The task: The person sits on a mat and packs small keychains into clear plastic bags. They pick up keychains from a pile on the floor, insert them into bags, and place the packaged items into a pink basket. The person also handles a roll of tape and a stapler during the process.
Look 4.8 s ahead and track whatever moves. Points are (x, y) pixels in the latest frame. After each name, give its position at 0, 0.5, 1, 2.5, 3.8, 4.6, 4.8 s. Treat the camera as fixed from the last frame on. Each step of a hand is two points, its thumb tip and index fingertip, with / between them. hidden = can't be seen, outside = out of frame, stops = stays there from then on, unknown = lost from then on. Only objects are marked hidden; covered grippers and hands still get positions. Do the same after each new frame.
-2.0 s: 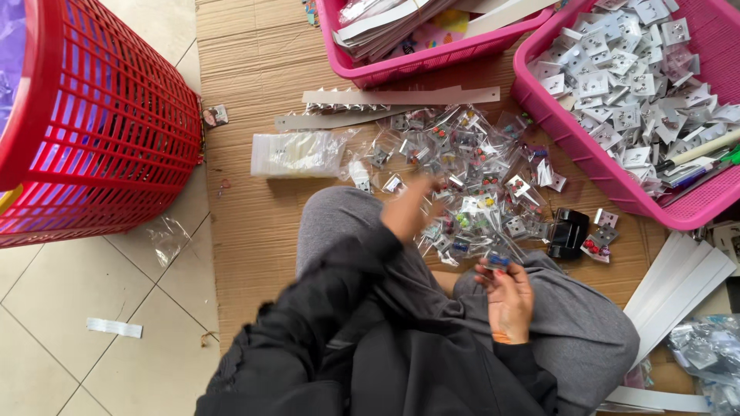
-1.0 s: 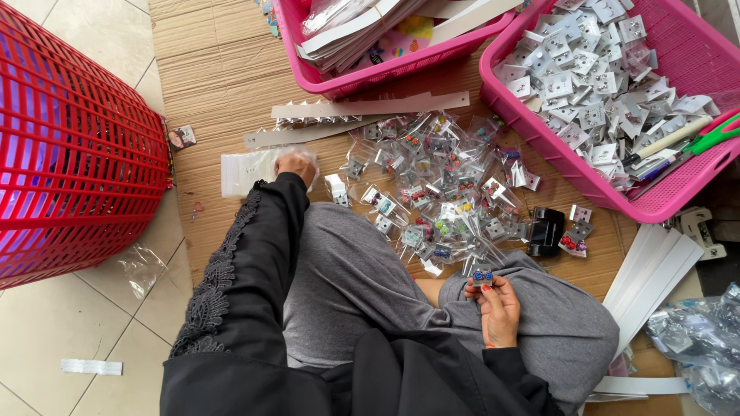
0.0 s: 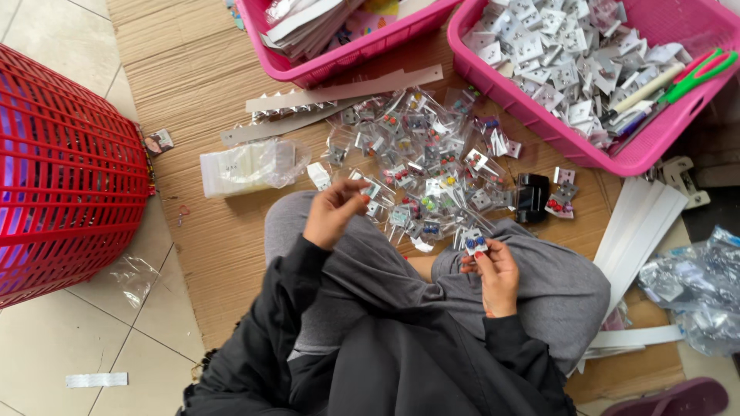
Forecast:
card with blue charms: (475, 243) (474, 245) (467, 257) (458, 275) (449, 282) (440, 290) (443, 284)
small clear plastic bag: (370, 196) (410, 251) (426, 251) (444, 279) (443, 278) (445, 287) (447, 277)
left hand: (368, 198)/(368, 182) (412, 235)/(418, 230) (422, 249)/(427, 244) (448, 273)/(452, 262) (449, 277)/(452, 257) (450, 287)/(456, 268) (447, 278)/(452, 266)
right hand: (478, 254)/(481, 244) (487, 251)/(491, 238) (480, 257)/(484, 252) (472, 278)/(468, 277) (466, 278)/(461, 268) (455, 305)/(444, 286) (466, 290)/(456, 279)

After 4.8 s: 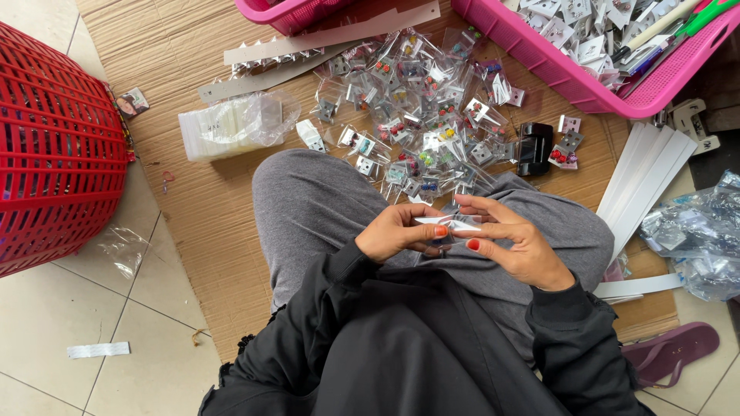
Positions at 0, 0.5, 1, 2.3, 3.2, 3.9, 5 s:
card with blue charms: (442, 239) (439, 244) (440, 241) (449, 207) hidden hidden hidden
small clear plastic bag: (446, 232) (447, 236) (447, 233) (448, 205) hidden hidden hidden
left hand: (447, 233)/(451, 221) (448, 229)/(448, 220) (449, 231)/(450, 218) (438, 203)/(428, 179) (254, 130)/(251, 118) (264, 128)/(263, 118) (352, 162)/(366, 163)
right hand: (466, 244)/(456, 233) (467, 246)/(456, 230) (464, 249)/(451, 234) (467, 200)/(470, 194) (574, 174)/(573, 169) (550, 168)/(561, 151) (574, 155)/(579, 153)

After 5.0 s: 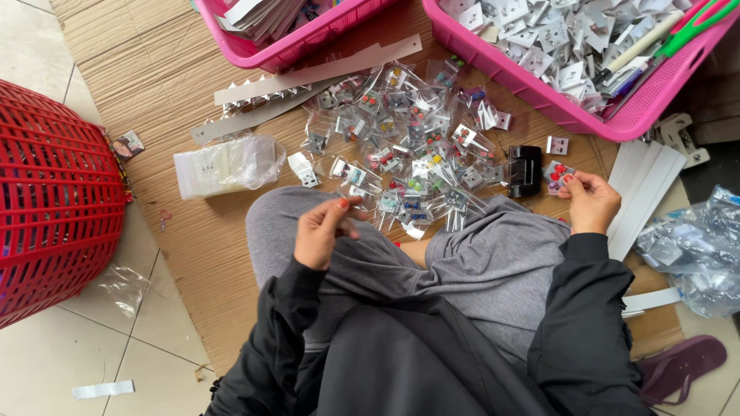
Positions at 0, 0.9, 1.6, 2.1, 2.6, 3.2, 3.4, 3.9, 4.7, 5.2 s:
card with red charms: (560, 176) (512, 215) (468, 246) (453, 253) (457, 259) (444, 273) (442, 277) (441, 275) (441, 246) (442, 222)
small clear plastic bag: (357, 211) (420, 234) (440, 248) (444, 254) (448, 256) (451, 257) (454, 260) (458, 262) (444, 243) (446, 219)
left hand: (345, 203)/(359, 201) (421, 234)/(426, 227) (441, 261)/(443, 245) (442, 258)/(448, 244) (456, 270)/(457, 245) (460, 269)/(464, 248) (460, 266)/(465, 244) (454, 266)/(456, 254) (433, 230)/(429, 212) (266, 165)/(255, 167)
right hand: (568, 175)/(572, 174) (523, 222)/(527, 220) (479, 244)/(470, 240) (474, 256)/(467, 255) (471, 256)/(469, 256) (465, 283)/(454, 269) (464, 281)/(451, 268) (465, 286)/(452, 270) (462, 236)/(460, 236) (566, 203)/(566, 198)

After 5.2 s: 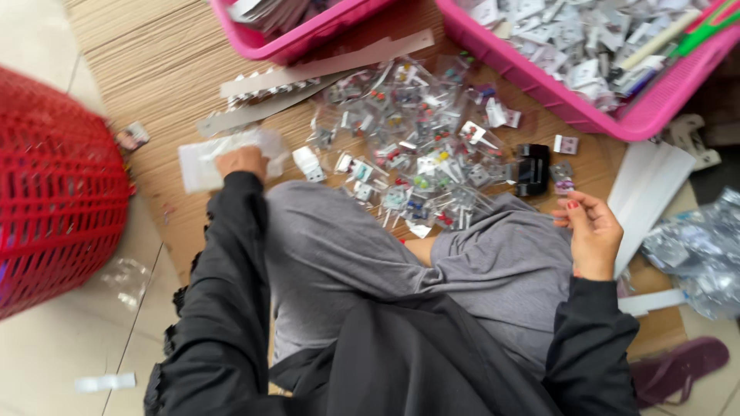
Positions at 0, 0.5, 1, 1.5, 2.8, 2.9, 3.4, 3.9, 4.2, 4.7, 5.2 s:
card with pink-purple charms: (563, 185) (568, 183) (580, 177) (571, 176) (569, 172) (566, 172) (573, 177) (550, 193) (537, 195) (504, 238) (479, 249)
small clear plastic bag: hidden hidden hidden hidden (252, 150) (258, 161) (372, 229) (401, 236) (413, 230) (439, 246) (430, 246)
left hand: (269, 158)/(258, 159) (258, 156)/(246, 156) (242, 174)/(243, 166) (258, 162)/(272, 158) (241, 153)/(242, 147) (258, 164)/(254, 158) (365, 223)/(367, 214) (394, 224)/(398, 210) (402, 222)/(411, 217) (435, 241)/(447, 233) (415, 253)/(431, 224)
right hand: (572, 201)/(572, 196) (567, 185)/(578, 189) (585, 185)/(586, 184) (577, 186)/(580, 184) (577, 178)/(582, 172) (579, 181)/(580, 165) (579, 181)/(589, 177) (555, 196)/(564, 193) (543, 201)/(550, 197) (519, 228)/(521, 212) (493, 241)/(497, 236)

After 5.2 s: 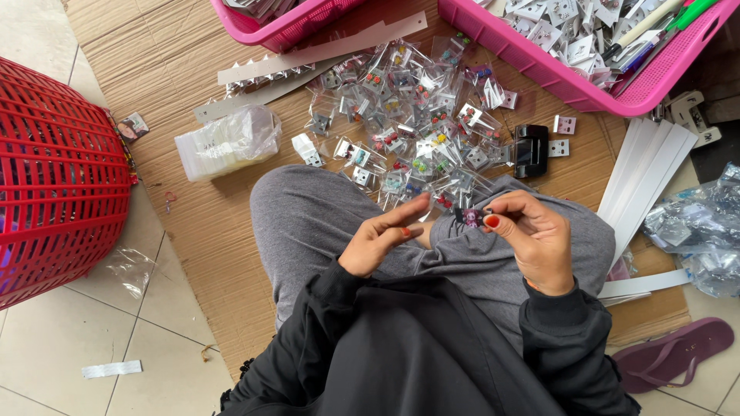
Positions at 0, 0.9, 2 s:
card with pink-purple charms: (471, 217) (482, 218) (447, 230)
small clear plastic bag: (424, 223) (433, 237) (439, 238)
left hand: (410, 230)/(425, 201) (433, 229)/(437, 219) (438, 237)/(442, 220)
right hand: (487, 215)/(491, 210) (501, 216)/(514, 203) (461, 227)/(455, 226)

